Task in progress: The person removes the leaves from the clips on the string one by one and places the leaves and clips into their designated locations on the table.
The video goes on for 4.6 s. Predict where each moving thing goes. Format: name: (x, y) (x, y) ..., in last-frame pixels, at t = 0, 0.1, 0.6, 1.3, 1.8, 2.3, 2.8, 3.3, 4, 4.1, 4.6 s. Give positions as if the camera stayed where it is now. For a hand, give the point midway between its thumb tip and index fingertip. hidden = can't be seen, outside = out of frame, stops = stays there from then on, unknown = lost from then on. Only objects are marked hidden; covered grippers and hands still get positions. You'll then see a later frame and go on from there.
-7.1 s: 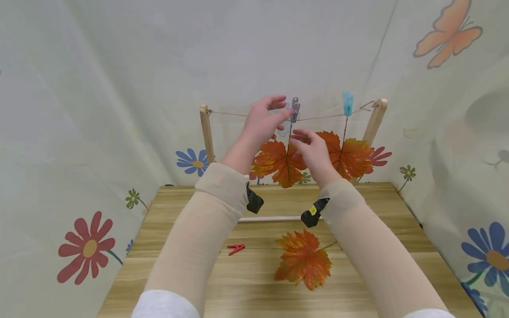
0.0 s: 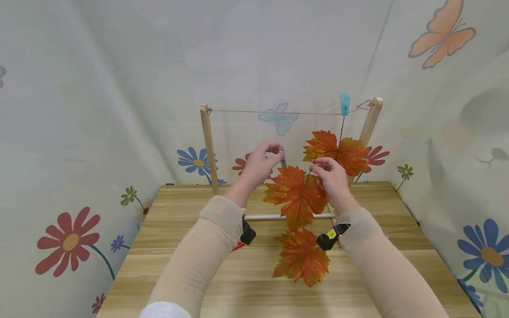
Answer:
gray clothespin: (282, 156) (282, 158) (282, 167) (277, 175) (274, 180) (268, 186) (263, 190) (261, 199) (260, 206) (260, 207) (254, 211)
orange maple leaf: (297, 194) (297, 196) (298, 201) (298, 209) (298, 212) (297, 215) (298, 217) (298, 220) (298, 221) stops
left hand: (277, 150) (276, 151) (277, 158) (273, 167) (269, 170) (264, 177) (260, 181) (257, 190) (255, 198) (253, 201) (247, 207)
right hand: (305, 163) (305, 165) (307, 170) (306, 179) (306, 183) (308, 185) (307, 188) (308, 190) (311, 192) (311, 192) (313, 197)

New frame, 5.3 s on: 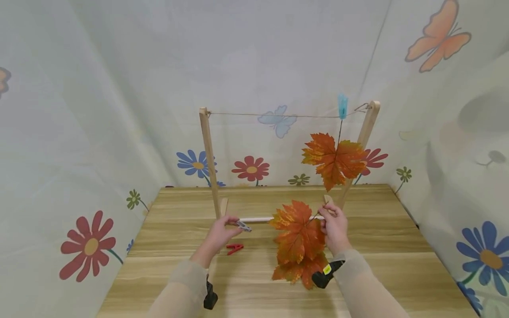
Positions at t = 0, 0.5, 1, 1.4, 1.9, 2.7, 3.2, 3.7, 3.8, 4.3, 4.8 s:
gray clothespin: (243, 226) (238, 238) (236, 247) (236, 253) (236, 257) stops
orange maple leaf: (299, 231) (300, 234) (300, 236) (301, 239) (301, 241) (303, 247) (302, 249) (302, 255) (302, 257) stops
left hand: (237, 223) (234, 234) (230, 243) (231, 248) (227, 253) stops
right hand: (315, 206) (317, 210) (316, 210) (317, 212) (318, 214) (319, 219) (320, 223) (320, 231) (320, 231) (321, 236) (323, 238)

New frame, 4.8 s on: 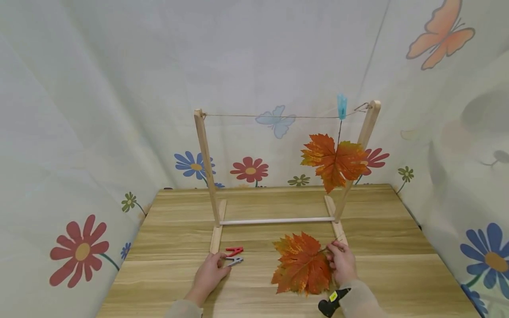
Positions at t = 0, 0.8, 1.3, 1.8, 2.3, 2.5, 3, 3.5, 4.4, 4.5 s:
left hand: (226, 260) (225, 254) (221, 244) (226, 234) (231, 225) (235, 222) (245, 208) (250, 195) (255, 171) (256, 167)
right hand: (324, 240) (331, 243) (341, 244) (349, 242) (354, 236) (353, 234) (352, 221) (356, 206) (349, 184) (350, 182)

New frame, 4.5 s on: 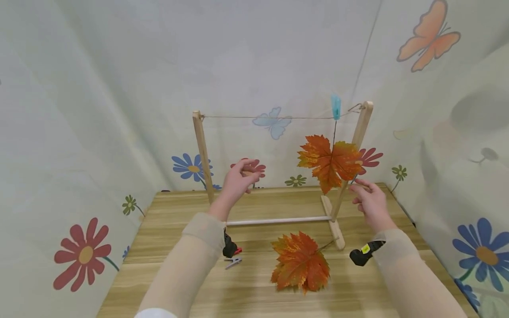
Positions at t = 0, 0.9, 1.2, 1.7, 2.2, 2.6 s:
left hand: (254, 167) (262, 154) (266, 149) (269, 141) (280, 134) (282, 128)
right hand: (345, 181) (358, 163) (359, 157) (354, 144) (342, 139) (332, 134)

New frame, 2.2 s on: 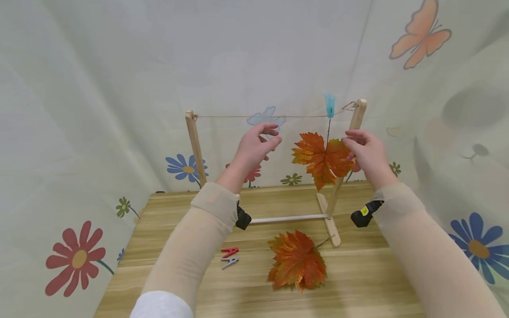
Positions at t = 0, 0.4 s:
right hand: (336, 136) (327, 131)

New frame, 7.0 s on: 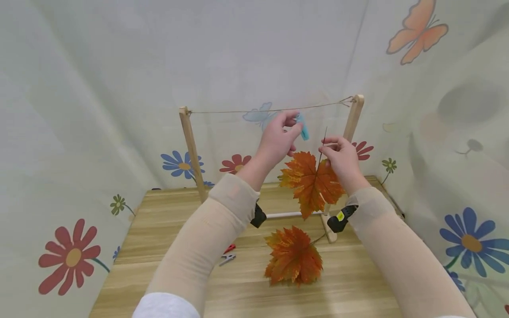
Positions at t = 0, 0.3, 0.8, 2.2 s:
blue clothespin: (302, 127) (296, 136) (289, 153) (263, 193)
orange maple leaf: (313, 182) (311, 186) (306, 194) (293, 212)
left hand: (296, 119) (289, 127) (282, 145) (257, 187)
right hand: (315, 144) (312, 150) (309, 158) (300, 180)

